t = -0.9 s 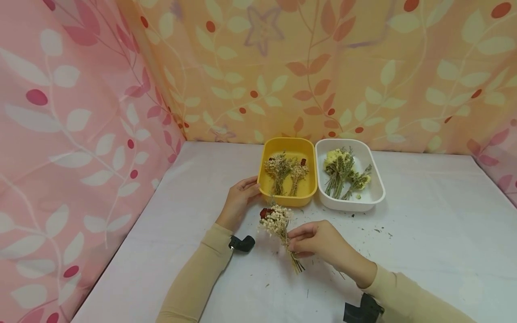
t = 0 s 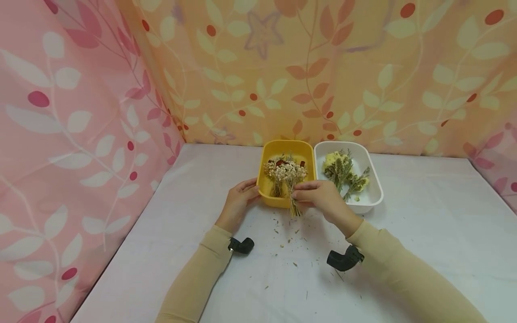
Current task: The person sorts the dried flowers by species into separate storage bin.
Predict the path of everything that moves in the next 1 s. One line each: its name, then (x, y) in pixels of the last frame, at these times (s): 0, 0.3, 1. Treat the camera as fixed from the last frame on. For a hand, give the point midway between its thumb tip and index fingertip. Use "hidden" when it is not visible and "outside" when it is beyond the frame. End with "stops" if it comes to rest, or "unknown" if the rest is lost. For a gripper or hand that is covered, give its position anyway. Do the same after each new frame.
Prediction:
dried bouquet of small white flowers with a red rose: (290, 178) (286, 171) (286, 165)
right hand: (293, 192) (290, 182) (287, 173)

